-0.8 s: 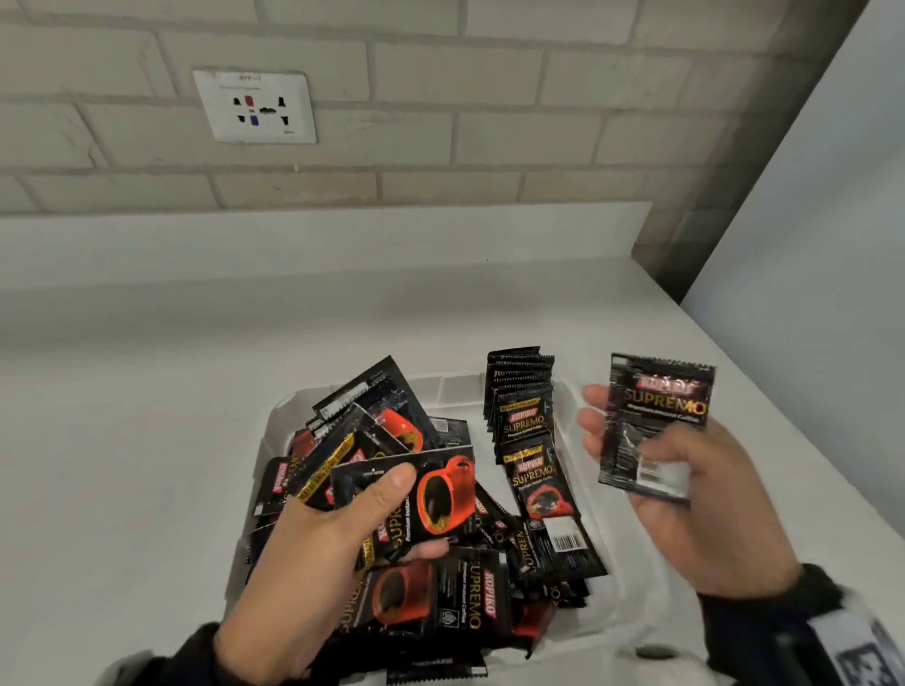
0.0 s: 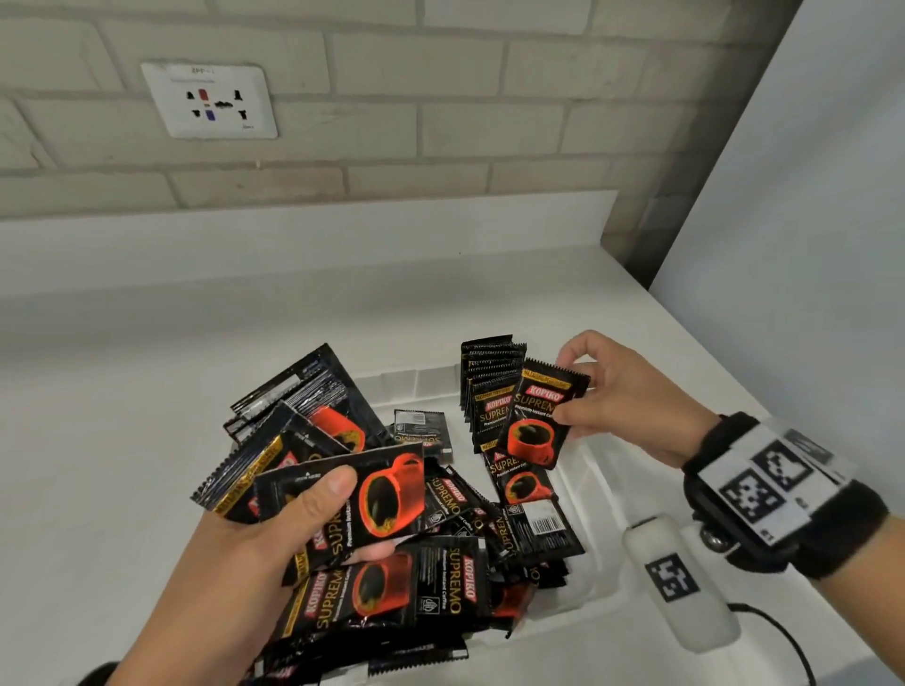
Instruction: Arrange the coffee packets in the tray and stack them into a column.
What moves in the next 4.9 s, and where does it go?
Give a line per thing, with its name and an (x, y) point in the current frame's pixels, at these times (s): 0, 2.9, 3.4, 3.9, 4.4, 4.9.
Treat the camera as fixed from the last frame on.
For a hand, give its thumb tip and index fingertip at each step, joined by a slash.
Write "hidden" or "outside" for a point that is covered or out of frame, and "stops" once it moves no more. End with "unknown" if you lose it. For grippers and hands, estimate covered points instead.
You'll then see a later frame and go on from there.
black Kopiko coffee packet: (539, 414) (510, 439) (510, 439) (510, 439) hidden hidden
bunch of black coffee packets: hidden hidden hidden (336, 456) (372, 418) (362, 433)
black Kopiko coffee packet: hidden hidden hidden (380, 530) (449, 473) (471, 411)
right hand: (549, 412)/(548, 373) (560, 516)/(561, 525) (544, 524)/(520, 522) (518, 452)/(482, 459) (439, 471)/(448, 430) (467, 436)/(460, 398)

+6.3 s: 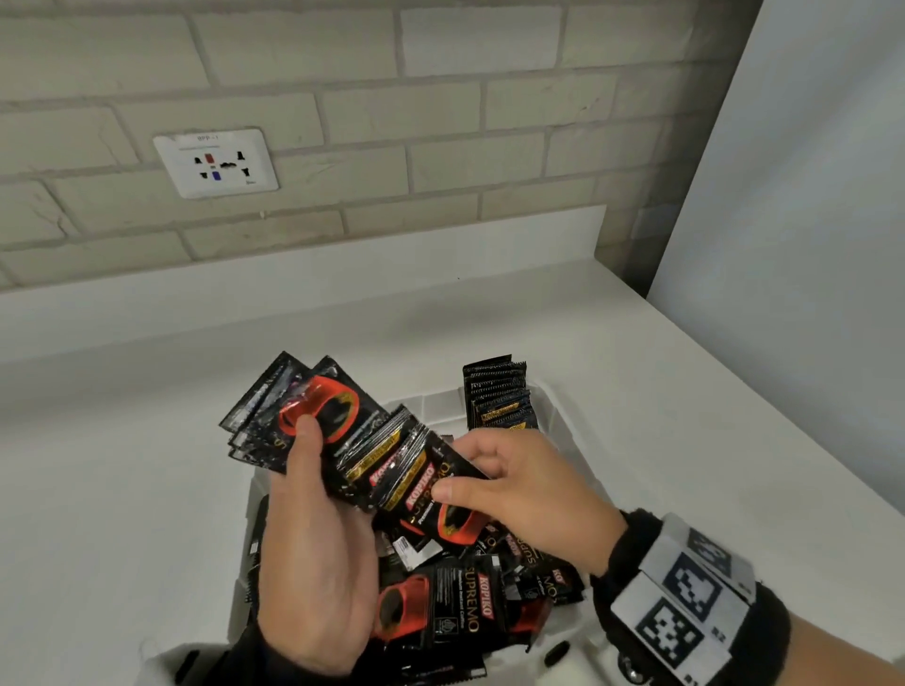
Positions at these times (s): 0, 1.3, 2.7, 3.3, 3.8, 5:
bunch of black coffee packets: (311, 421) (498, 527) (374, 483) (413, 434) (399, 434) (403, 438)
black Kopiko coffee packet: (438, 492) (484, 439) (518, 464) (524, 473) stops
black Kopiko coffee packet: (328, 416) (499, 559) (379, 502) (449, 473) (498, 422) (478, 443)
black Kopiko coffee packet: hidden hidden hidden hidden (436, 432) (422, 447)
left hand: (301, 413)/(339, 387) (517, 520)/(545, 479) (394, 489)/(398, 455) (452, 450)/(446, 423) (415, 437)/(422, 430) (479, 480)/(451, 422)
right hand: (430, 485)/(425, 464) (485, 443)/(443, 405) (508, 425)/(510, 405) (439, 448)/(458, 429) (500, 417)/(504, 389) (456, 460)/(456, 432)

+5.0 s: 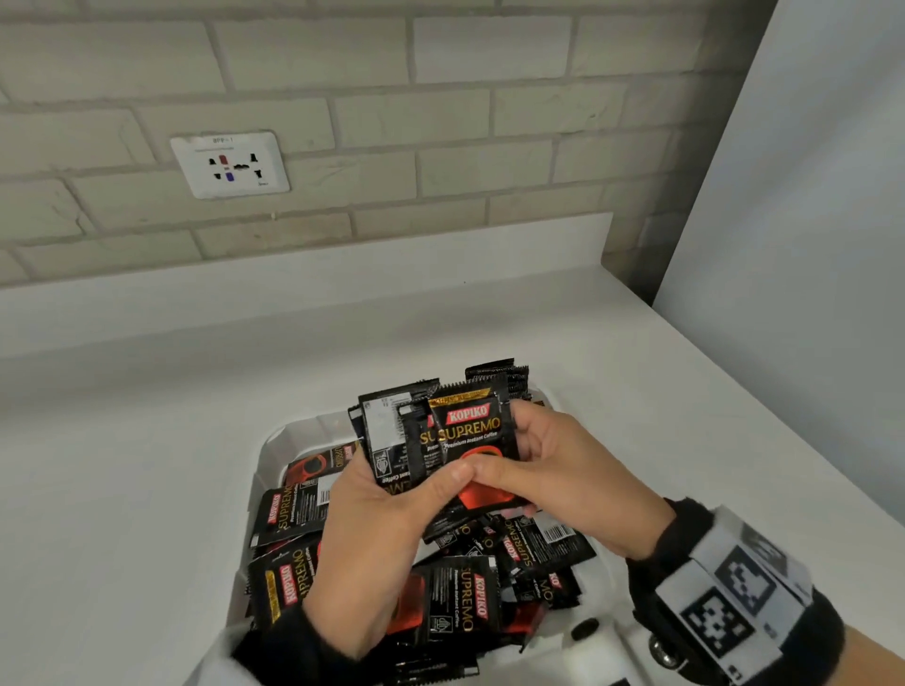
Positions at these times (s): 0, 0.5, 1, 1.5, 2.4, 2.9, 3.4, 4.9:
bunch of black coffee packets: (403, 436) (362, 432) (291, 429) (307, 431) (327, 436) (307, 440) (317, 449) (426, 459)
black Kopiko coffee packet: (474, 441) (515, 427) (519, 463) (517, 470) (517, 470) (517, 470) hidden hidden
black Kopiko coffee packet: (421, 446) (407, 447) (343, 440) (354, 444) (509, 383) (540, 469) (528, 478) hidden
left hand: (476, 479)/(450, 422) (419, 458)/(414, 417) (370, 448)/(328, 393) (364, 488)/(342, 406) (377, 440)/(364, 411) (367, 466)/(352, 427) (360, 485)/(357, 418) (450, 455)/(463, 435)
right hand: (455, 459)/(455, 432) (502, 407)/(515, 393) (522, 429)/(523, 429) (518, 421)/(516, 390) (537, 351)/(516, 356) (523, 446)/(539, 432) (503, 456)/(525, 451) (519, 464)/(496, 470)

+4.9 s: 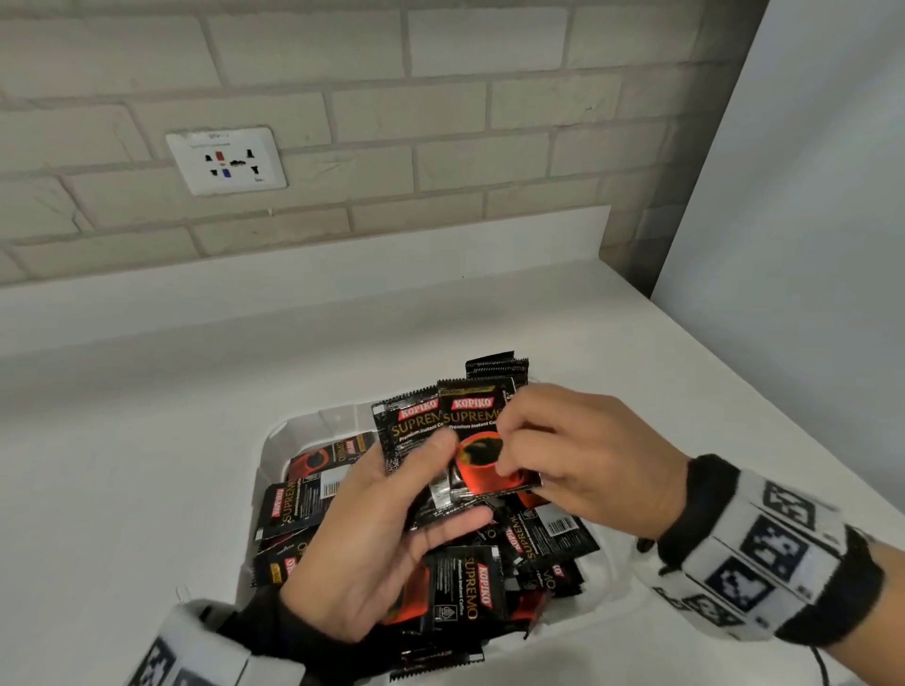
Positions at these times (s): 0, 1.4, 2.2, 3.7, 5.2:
black Kopiko coffee packet: (485, 438) (529, 472) (537, 481) hidden hidden
black Kopiko coffee packet: (414, 446) (362, 441) (466, 449) (535, 455) (529, 465)
left hand: (452, 446)/(465, 427) (380, 436)/(400, 422) (484, 519)/(407, 389) (545, 504)/(542, 518) (466, 348)/(461, 361)
right hand: (521, 454)/(499, 460) (530, 427)/(518, 428) (481, 440)/(458, 400) (536, 399)/(530, 389) (567, 347)/(548, 345)

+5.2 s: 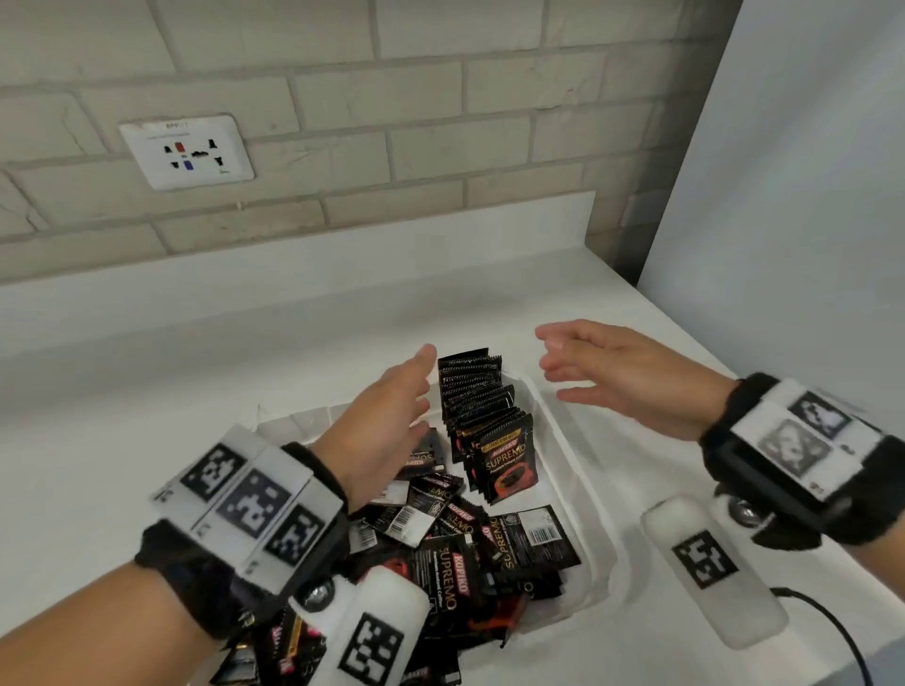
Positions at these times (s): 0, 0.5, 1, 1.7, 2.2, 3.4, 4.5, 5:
black Kopiko coffee packet: hidden hidden hidden hidden hidden (345, 351) (594, 457) (578, 451)
left hand: (437, 348)/(435, 360) (462, 331)/(514, 374) (391, 311)/(392, 302) (388, 539)/(416, 440) (361, 543)/(438, 449) (349, 358)/(354, 348) (414, 536)/(443, 467) (430, 557)/(446, 529)
right hand: (541, 344)/(524, 341) (505, 339)/(493, 379) (524, 378)/(500, 372) (413, 557)/(366, 529) (570, 591)/(491, 520) (539, 508)/(481, 406) (662, 497)/(589, 402) (634, 497)/(570, 395)

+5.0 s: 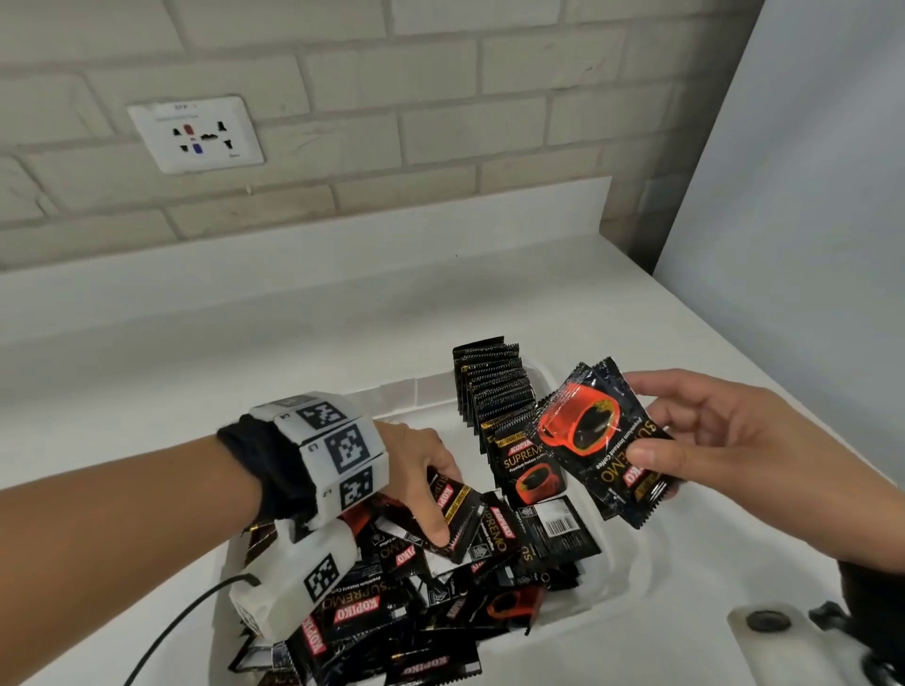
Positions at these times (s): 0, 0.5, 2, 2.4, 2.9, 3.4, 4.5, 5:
black Kopiko coffee packet: (605, 443) (630, 436) (389, 427) (415, 441) (501, 374) (551, 462) (537, 486) (537, 486)
bunch of black coffee packets: (445, 509) (468, 477) (392, 515) (393, 529) (379, 496) (328, 505) (433, 507) (353, 491)
black Kopiko coffee packet: hidden hidden hidden hidden (393, 450) (339, 461) (469, 481) (545, 469)
left hand: (446, 547)/(462, 518) (449, 505)/(454, 480) (407, 446)/(414, 413) (445, 504)/(444, 439) (401, 459)/(409, 426) (346, 511)/(367, 432) (485, 496)/(476, 439) (399, 509)/(400, 437)
right hand: (671, 492)/(595, 385) (724, 486)/(625, 374) (418, 468)/(429, 415) (467, 488)/(466, 475) (530, 404)/(522, 397) (558, 429)/(549, 431) (459, 458)/(455, 393) (552, 445)/(557, 440)

